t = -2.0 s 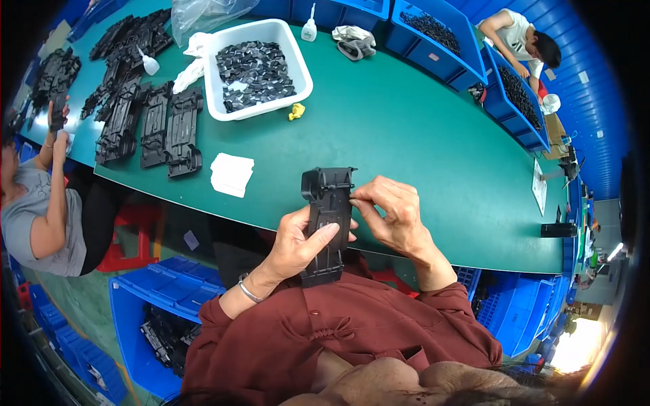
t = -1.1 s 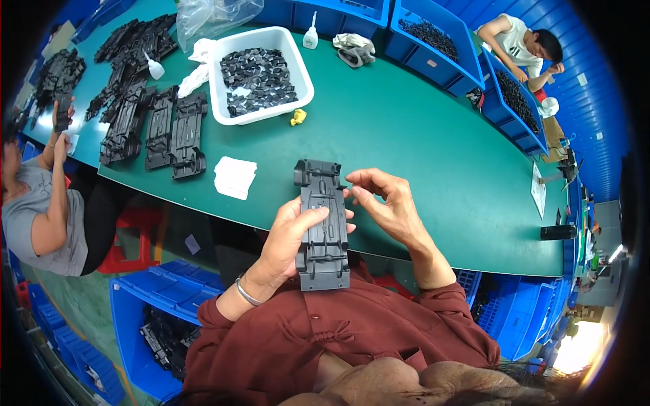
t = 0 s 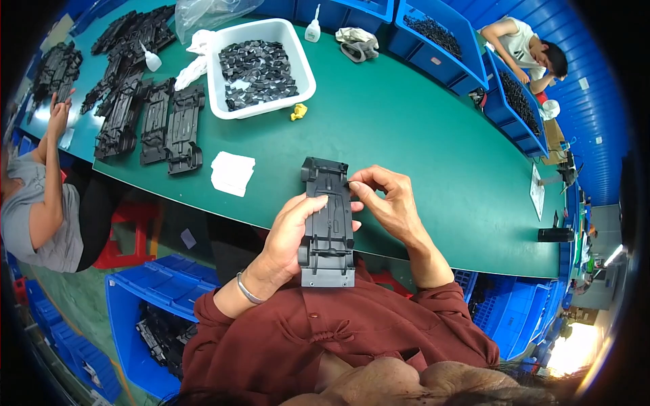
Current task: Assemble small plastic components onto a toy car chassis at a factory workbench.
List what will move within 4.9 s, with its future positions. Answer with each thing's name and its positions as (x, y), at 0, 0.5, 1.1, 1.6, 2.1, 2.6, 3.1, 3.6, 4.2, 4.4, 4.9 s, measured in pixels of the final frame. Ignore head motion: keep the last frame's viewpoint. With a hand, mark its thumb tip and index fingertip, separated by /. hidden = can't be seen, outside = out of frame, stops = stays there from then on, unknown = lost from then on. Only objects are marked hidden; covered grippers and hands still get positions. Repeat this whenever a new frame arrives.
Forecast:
black toy car chassis: (328, 221) (324, 221) (225, 243) (209, 237) (209, 236) (207, 237) (208, 237) (212, 243) (225, 267) (240, 271) (267, 281)
small black plastic part: (348, 182) (348, 189) (248, 163) (237, 157) (239, 160) (233, 160) (231, 159) (237, 157) (233, 148) (240, 174) (274, 236)
left hand: (322, 196)/(347, 190) (328, 205)/(345, 193) (218, 235)/(228, 207) (205, 234)/(211, 207) (207, 235)/(210, 207) (204, 234)/(208, 207) (206, 234)/(211, 208) (207, 237)/(212, 213) (213, 259)/(219, 232) (214, 258)/(237, 234) (240, 263)/(271, 244)
right hand: (354, 184)/(354, 181) (355, 193)/(355, 189) (255, 163)/(254, 160) (247, 157)/(243, 153) (247, 160)/(244, 155) (244, 160)/(245, 158) (240, 158)/(238, 155) (243, 155)/(245, 151) (240, 147)/(240, 144) (245, 173)/(248, 170) (280, 236)/(281, 231)

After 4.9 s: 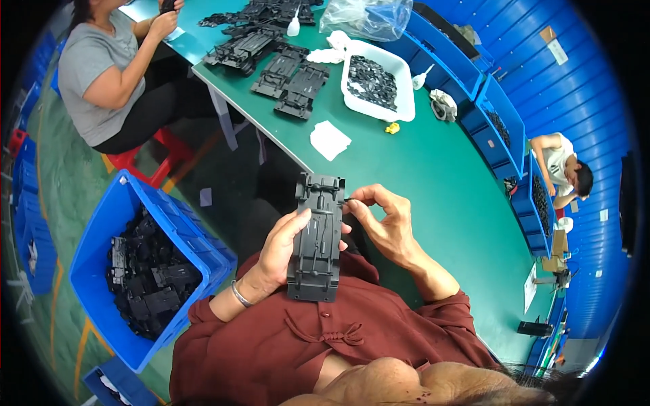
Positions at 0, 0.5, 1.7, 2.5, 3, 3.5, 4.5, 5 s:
black toy car chassis: (318, 236) (313, 225) (273, 240) (262, 219) (261, 212) (263, 214) (265, 216) (263, 211)
small black plastic part: (346, 200) (340, 195) (322, 192) (360, 143) (337, 139) (334, 139) (335, 138) (341, 133)
left hand: (306, 207)/(337, 207) (306, 200)/(331, 197) (262, 205)/(298, 210) (250, 192)/(281, 191) (248, 191)/(277, 191) unknown
right hand: (353, 202)/(354, 199) (348, 197)/(349, 191) (326, 189)/(325, 198) (363, 143)/(364, 147) (344, 141)/(344, 138) (342, 141)/(343, 139) (342, 140)/(346, 137) (343, 133)/(346, 137)

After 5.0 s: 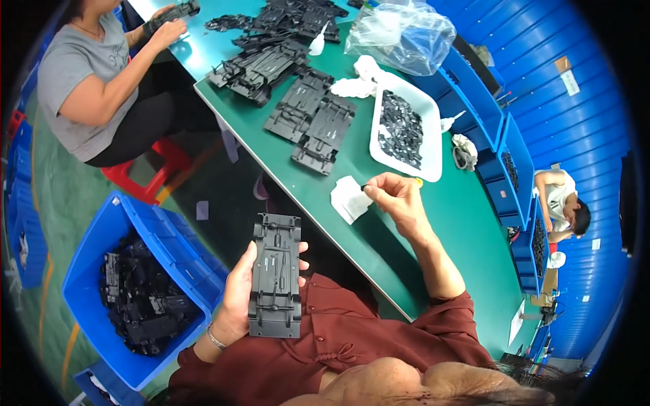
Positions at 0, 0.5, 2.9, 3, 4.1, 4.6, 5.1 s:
black toy car chassis: (276, 274) (305, 273) (295, 268) (295, 268) (295, 271) (321, 285) (321, 308)
small black plastic part: (364, 188) (369, 208) hidden hidden (346, 217) (358, 250) (359, 273)
left hand: (251, 239)/(296, 239) (281, 233)/(329, 238) (270, 235)/(312, 233) (269, 236)/(312, 234) (266, 235)/(318, 236) (302, 241)/(348, 252) (313, 264)/(351, 272)
right hand: (366, 189)/(368, 191) (373, 207)/(380, 215) (368, 200)/(367, 193) (368, 200)/(367, 194) (351, 219)/(353, 217) (362, 252)/(360, 252) (364, 272)/(363, 276)

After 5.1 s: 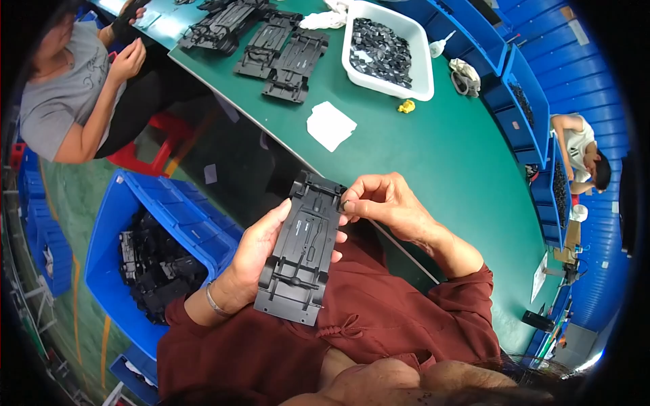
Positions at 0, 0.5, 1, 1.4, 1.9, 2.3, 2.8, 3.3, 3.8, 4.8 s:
black toy car chassis: (303, 247) (291, 262) (291, 262) (292, 261) (292, 262) (294, 262) (297, 262) (296, 262) (296, 257) (296, 249)
small black plastic part: (343, 205) (326, 221) (326, 221) (326, 223) (326, 226) (326, 229) (326, 229) (325, 231) (325, 229) (324, 221)
left hand: (288, 197)/(334, 205) (273, 214)/(318, 221) (274, 215)/(320, 223) (274, 216)/(320, 226) (275, 217)/(320, 228) (277, 219)/(321, 231) (277, 221)/(320, 234) (277, 219)/(320, 233) (278, 219)/(323, 236) (274, 216)/(317, 243)
right hand: (348, 203)/(348, 209) (330, 221)/(332, 224) (329, 222)/(333, 225) (329, 225)/(335, 228) (333, 227)/(335, 229) (335, 230)/(336, 230) (335, 230)/(337, 230) (334, 232)/(336, 231) (333, 230)/(334, 225) (335, 226)/(335, 220)

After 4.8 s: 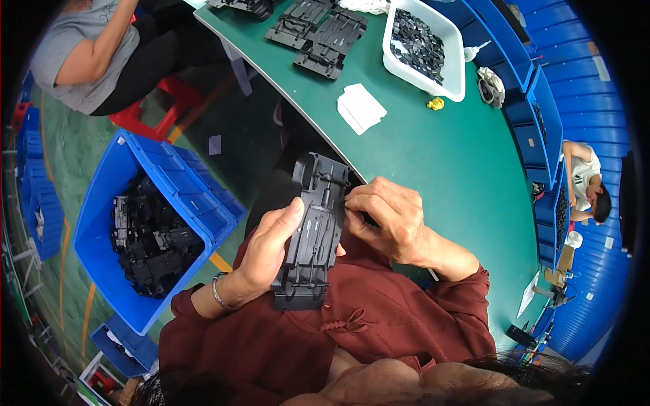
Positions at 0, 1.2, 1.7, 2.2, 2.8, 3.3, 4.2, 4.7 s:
small black plastic part: (344, 206) (346, 207) (349, 198) stops
left hand: (294, 194)/(336, 227) (300, 198)/(334, 232) (289, 196)/(335, 219) (293, 200)/(338, 205) (293, 201)/(338, 211) stops
right hand: (354, 212)/(358, 206) (360, 215)/(359, 206) (358, 213)/(360, 201) (363, 215)/(365, 200) (363, 205)/(365, 195) (363, 203)/(366, 194) (365, 201)/(367, 193) (358, 199)/(361, 192)

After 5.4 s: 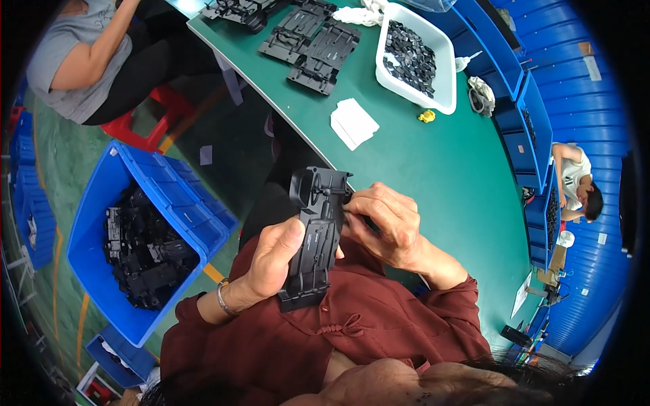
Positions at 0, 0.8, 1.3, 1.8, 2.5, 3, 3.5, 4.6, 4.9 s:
black toy car chassis: (314, 239) (314, 237) (313, 236) (312, 232) (311, 224) stops
small black plastic part: (343, 208) (344, 207) (342, 205) (341, 202) (341, 194) (338, 186) stops
left hand: (295, 216)/(335, 232) (298, 217)/(337, 227) (296, 214)/(336, 226) (293, 206)/(336, 221) (292, 196)/(334, 212) (284, 185)/(328, 191) (279, 184)/(326, 189) (285, 191)/(328, 197) (285, 190)/(326, 194)
right hand: (350, 213)/(354, 206) (351, 212)/(353, 203) (349, 210)/(351, 202) (349, 208)/(352, 199) (350, 203)/(352, 194) (345, 197)/(343, 180) (344, 190)/(342, 179) (340, 189)/(342, 190) (340, 189)/(342, 184)

